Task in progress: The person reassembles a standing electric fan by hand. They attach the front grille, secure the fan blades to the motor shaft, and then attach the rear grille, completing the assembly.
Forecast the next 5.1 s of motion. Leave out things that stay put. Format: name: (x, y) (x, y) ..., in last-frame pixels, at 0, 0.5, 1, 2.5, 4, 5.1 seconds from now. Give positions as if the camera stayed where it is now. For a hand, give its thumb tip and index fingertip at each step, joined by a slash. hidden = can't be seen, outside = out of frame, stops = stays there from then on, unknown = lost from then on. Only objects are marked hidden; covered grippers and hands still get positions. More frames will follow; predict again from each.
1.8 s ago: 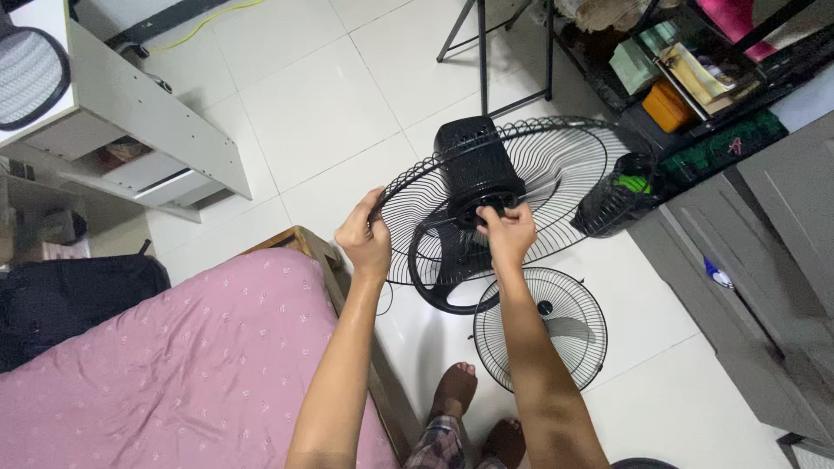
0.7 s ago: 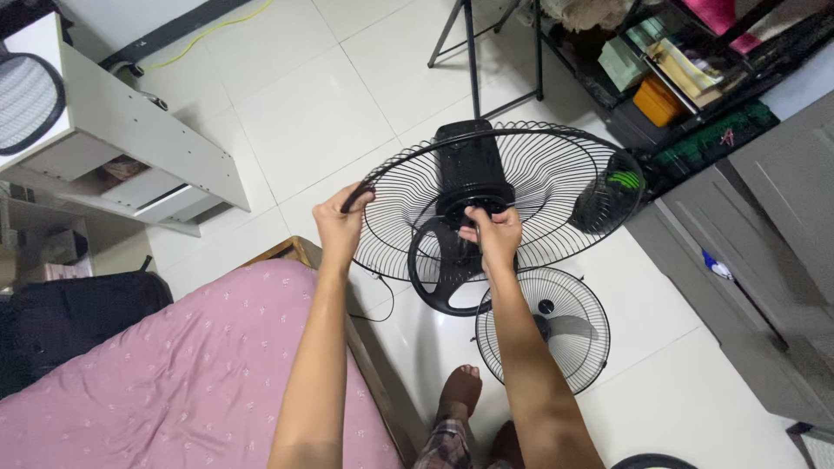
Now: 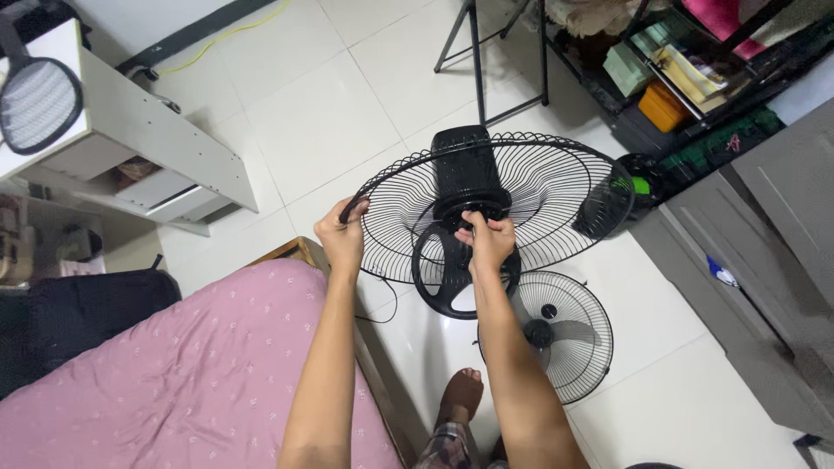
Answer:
translucent gray fan blade: (541, 334) (541, 334) (541, 334) (626, 355) (494, 286) (473, 261)
left hand: (363, 202)/(361, 198) (393, 228)/(338, 235) (510, 366)/(528, 361) (619, 373)/(596, 337) (461, 246)/(470, 235) (476, 249)/(478, 233)
right hand: (470, 212)/(488, 219) (542, 219)/(509, 210) (628, 393)/(607, 379) (659, 376)/(657, 368) (498, 308)/(502, 278) (475, 272)/(484, 239)

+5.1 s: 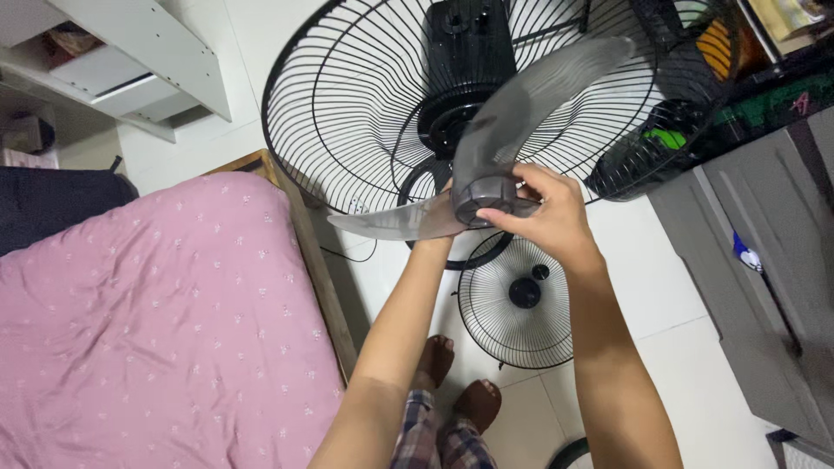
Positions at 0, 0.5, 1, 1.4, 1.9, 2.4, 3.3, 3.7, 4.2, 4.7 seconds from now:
translucent gray fan blade: (483, 199) (480, 178) (480, 169) (489, 171) (509, 176) (492, 166) (485, 162) (491, 148) (492, 133) (475, 140)
left hand: (487, 189)/(492, 170) (425, 180)/(451, 161) (418, 177)/(445, 145) (454, 164)/(468, 144) (471, 153)/(488, 150) (484, 164)/(498, 149) (502, 187)/(489, 158) (450, 148)/(483, 142) (437, 178)/(434, 161) (430, 155)/(422, 152)
right hand: (483, 213)/(503, 169) (475, 194)/(498, 142) (479, 186)/(493, 143) (500, 193)/(505, 151) (506, 207)/(518, 159) (495, 203)/(492, 147) (485, 191)/(485, 143) (486, 183)/(495, 140) (484, 162)/(506, 129) (462, 163)/(535, 69)

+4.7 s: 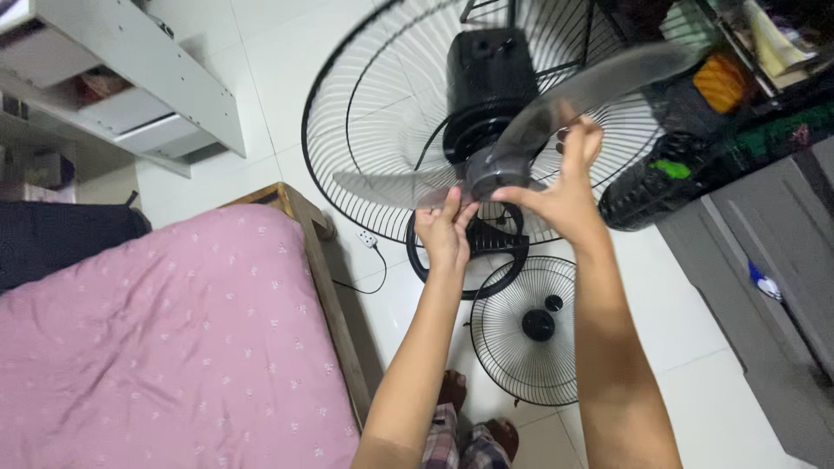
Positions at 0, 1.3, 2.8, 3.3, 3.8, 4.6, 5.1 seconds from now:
translucent gray fan blade: (496, 175) (488, 176) (482, 208) (482, 208) (482, 208) (504, 210) (504, 209)
small black blade cap: (554, 302) (554, 302) (578, 319) (619, 325) (518, 252) (493, 233) (491, 220)
black standing fan with rear grille: (491, 104) (507, 93) (491, 140) stops
left hand: (455, 190)/(445, 187) (380, 46)/(404, 22) (535, 306)/(537, 303) (587, 321)/(590, 316) (458, 251)/(458, 238) (423, 215)/(415, 206) (420, 211)/(413, 203)
right hand: (494, 199)/(569, 108) (467, 188)/(503, 168) (560, 314)/(569, 307) (646, 326)/(627, 314) (497, 269)/(527, 245) (481, 250)/(517, 236) (482, 245)/(511, 229)

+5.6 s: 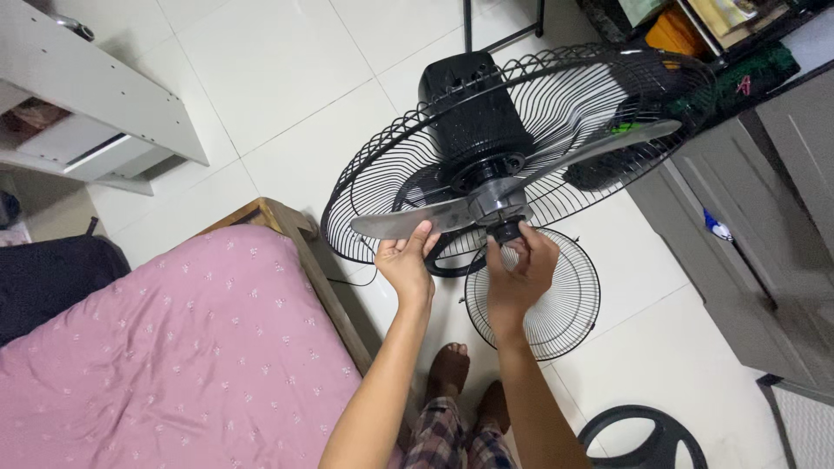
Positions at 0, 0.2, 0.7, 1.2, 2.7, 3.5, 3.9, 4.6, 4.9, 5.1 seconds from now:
translucent gray fan blade: (496, 199) (496, 200) (490, 203) (490, 203) (493, 199) (493, 198) (495, 198) (477, 183) (475, 188) (479, 196)
right hand: (490, 241)/(521, 223) (493, 242)/(522, 224) (497, 240)/(523, 230) (496, 246)/(525, 232) (500, 244)/(524, 228) (502, 240)/(529, 227) (498, 241)/(529, 226) (485, 227)/(506, 213) (488, 229)/(518, 216) (495, 241)/(515, 232)

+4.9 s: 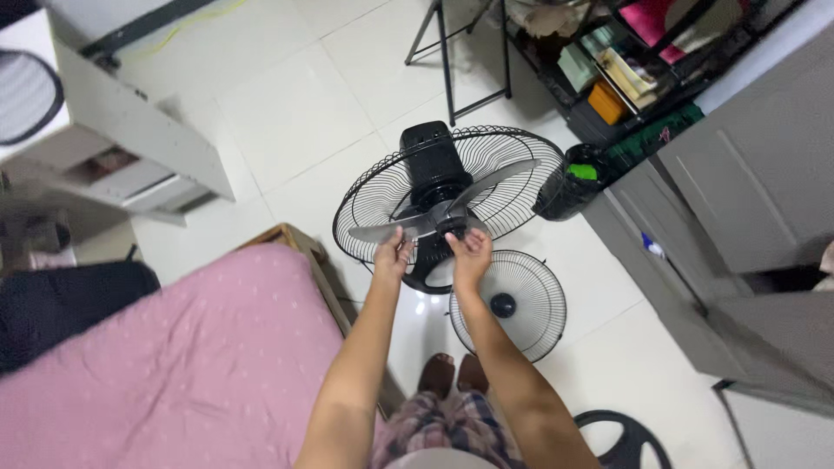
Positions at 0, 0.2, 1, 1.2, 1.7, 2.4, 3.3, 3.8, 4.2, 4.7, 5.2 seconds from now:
right hand: (449, 236)/(471, 229) (454, 246)/(470, 240) (460, 239)/(469, 239) (451, 244)/(454, 237) (453, 245)/(460, 229) (484, 257)/(468, 238) (471, 232)/(465, 236) (460, 237)/(482, 233) (454, 247)/(482, 237) (465, 240)/(489, 238) (478, 238)/(473, 239)

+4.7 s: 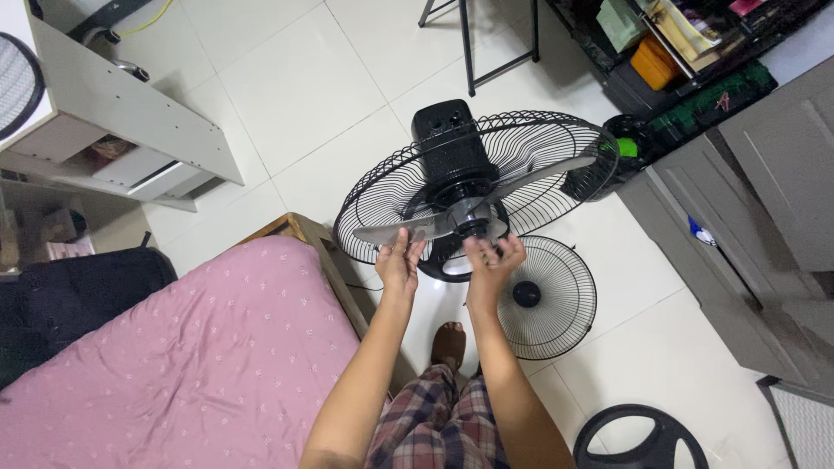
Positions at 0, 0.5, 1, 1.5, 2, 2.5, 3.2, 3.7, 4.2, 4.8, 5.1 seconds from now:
translucent gray fan blade: (469, 215) (470, 214) (469, 212) (468, 213) (469, 214) (469, 208) (473, 206) (468, 209) (457, 202) (471, 205) (459, 206)
left hand: (402, 232)/(404, 233) (402, 231)/(403, 230) (402, 230)/(402, 231) (400, 229)/(402, 229) (401, 231)/(402, 231) (403, 231)/(405, 230) (411, 230)/(408, 230) (408, 232)/(408, 238) (464, 273)/(455, 261) (484, 219)/(482, 231) (470, 217)/(477, 224)
right hand: (479, 243)/(506, 238) (493, 237)/(487, 236) (475, 249)/(489, 240) (516, 237)/(504, 231) (532, 247)/(492, 228) (485, 219)/(483, 222) (492, 211)/(491, 220) (480, 214)/(492, 217) (561, 297)/(577, 286) (497, 218)/(494, 198) (493, 209)/(484, 199)

